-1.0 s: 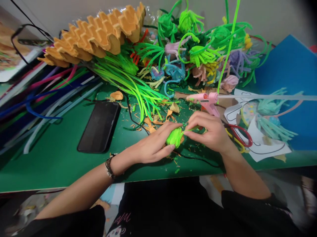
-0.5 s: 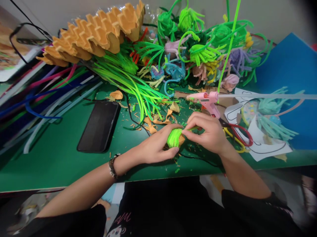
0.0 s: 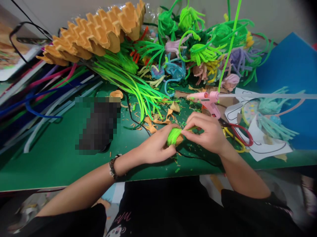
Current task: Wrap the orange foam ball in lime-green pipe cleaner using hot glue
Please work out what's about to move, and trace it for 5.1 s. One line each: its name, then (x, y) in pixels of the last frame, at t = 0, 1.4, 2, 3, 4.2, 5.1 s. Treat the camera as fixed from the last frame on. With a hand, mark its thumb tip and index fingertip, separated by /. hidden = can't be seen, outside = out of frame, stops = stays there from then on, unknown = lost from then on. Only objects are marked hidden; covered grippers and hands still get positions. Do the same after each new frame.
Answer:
orange ball wrapped in lime-green pipe cleaner: (175, 138) (176, 137) (177, 139) (177, 141) (177, 145) (169, 132)
left hand: (172, 145)/(181, 130) (170, 146)/(183, 131) (169, 147)/(185, 133) (170, 152)/(186, 135) (176, 142)/(184, 137) (165, 127)/(178, 124)
right hand: (180, 131)/(186, 133) (185, 133)/(188, 134) (183, 134)/(191, 136) (185, 133)/(200, 138) (181, 134)/(181, 136) (226, 125)/(229, 137)

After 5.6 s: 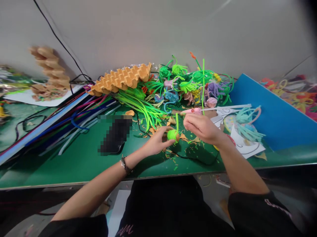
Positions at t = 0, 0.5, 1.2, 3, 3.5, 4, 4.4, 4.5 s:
orange ball wrapped in lime-green pipe cleaner: (173, 136) (163, 142) (159, 140) (157, 139) (160, 146) (163, 149) (164, 152) (160, 152)
long lime-green pipe cleaner: (204, 87) (204, 87) (204, 70) (223, 145) (178, 140) (174, 143) hidden hidden
left hand: (175, 140)/(173, 131) (164, 147)/(163, 136) (161, 140)/(160, 131) (160, 133)/(168, 135) (161, 140)/(170, 141) (173, 145)/(173, 145) (175, 145)/(169, 150) (173, 144)/(170, 150)
right hand: (184, 122)/(189, 129) (160, 110)/(161, 114) (196, 71)/(201, 69) (239, 157)/(221, 152) (185, 139)/(175, 134) (178, 140)/(176, 139) (176, 142)/(175, 141) (178, 142)/(170, 138)

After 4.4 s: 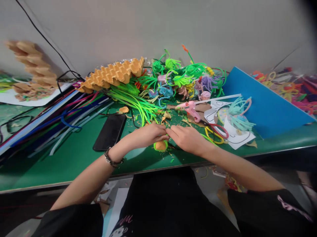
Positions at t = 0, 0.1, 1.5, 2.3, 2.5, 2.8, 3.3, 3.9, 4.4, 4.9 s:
long lime-green pipe cleaner: hidden hidden (219, 125) (215, 156) (217, 159) (212, 156) (212, 147) (204, 153) (198, 155) (223, 154)
left hand: (171, 137)/(166, 143) (169, 137)/(167, 142) (169, 135)/(168, 145) (174, 133)/(173, 139) (176, 134)/(173, 141) (177, 136)/(172, 143) (176, 133)/(172, 141) (174, 132)/(170, 138) (175, 131)/(174, 138) (177, 132)/(172, 136)
right hand: (171, 134)/(170, 134) (174, 134)/(166, 131) (169, 132)/(170, 135) (179, 126)/(175, 126) (180, 126)/(172, 125) (176, 132)/(176, 136) (176, 131)/(174, 134) (175, 131)/(184, 135) (174, 127)/(175, 128) (181, 129)/(179, 132)

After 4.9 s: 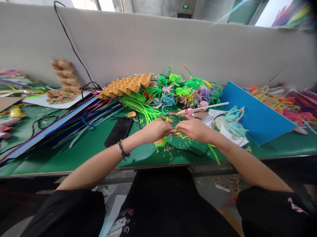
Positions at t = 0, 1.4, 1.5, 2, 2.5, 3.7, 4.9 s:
orange ball wrapped in lime-green pipe cleaner: (160, 142) (165, 141) (164, 140) (162, 141) (159, 143) (159, 143) (153, 141)
long lime-green pipe cleaner: (211, 147) (195, 145) (197, 144) (204, 144) (208, 148) (201, 154) (208, 127)
left hand: (175, 132)/(171, 136) (175, 129)/(172, 132) (176, 129)/(171, 131) (175, 130)/(169, 132) (173, 137)/(169, 138) (177, 132)/(167, 134) (168, 134)/(165, 143)
right hand: (178, 129)/(178, 133) (177, 126)/(179, 127) (179, 126)/(179, 128) (181, 133)/(181, 137) (179, 135)/(178, 140) (183, 131)/(184, 139) (177, 133)/(174, 132)

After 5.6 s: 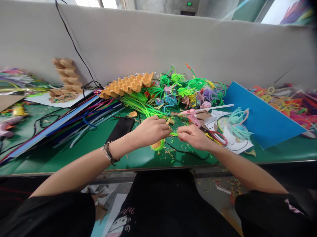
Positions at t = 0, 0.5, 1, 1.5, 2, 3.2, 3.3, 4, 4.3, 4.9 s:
orange ball wrapped in lime-green pipe cleaner: (157, 144) (159, 144) (160, 144) (165, 150) (164, 144) (169, 153) (166, 151) (161, 138) (162, 139) (162, 136)
long lime-green pipe cleaner: (208, 136) (214, 166) (213, 159) (212, 144) (214, 120) (218, 127) (221, 125) (209, 129) (207, 135) (199, 149)
left hand: (170, 134)/(166, 133) (171, 130)/(174, 127) (173, 138)/(169, 136) (169, 141)/(168, 150) (174, 137)/(171, 138) (168, 148)/(165, 145) (168, 145)/(165, 143) (169, 128)/(161, 130) (168, 125)/(160, 131) (168, 131)/(168, 133)
right hand: (178, 135)/(185, 141) (179, 134)/(187, 141) (178, 130)/(184, 138) (180, 127)/(173, 129) (177, 125)/(172, 125) (173, 142)/(167, 138) (174, 139)/(170, 136) (175, 127)/(177, 130) (172, 127)/(174, 132) (171, 133)/(169, 135)

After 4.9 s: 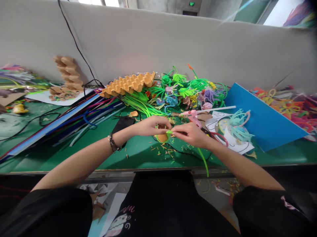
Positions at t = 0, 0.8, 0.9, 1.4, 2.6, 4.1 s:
orange ball wrapped in lime-green pipe cleaner: (162, 137) (158, 141) (158, 141) (155, 144) hidden hidden
long lime-green pipe cleaner: (200, 151) (199, 159) (193, 159) (211, 146) hidden (216, 166)
left hand: (169, 132)/(169, 133) (172, 127)/(168, 127) (172, 125)/(169, 126) (171, 134)/(168, 142) (171, 130)/(166, 131) (173, 127)/(169, 128)
right hand: (172, 134)/(170, 136) (173, 123)/(174, 133) (174, 122)/(174, 132) (174, 134)/(173, 131) (172, 131)/(178, 137) (174, 126)/(176, 134)

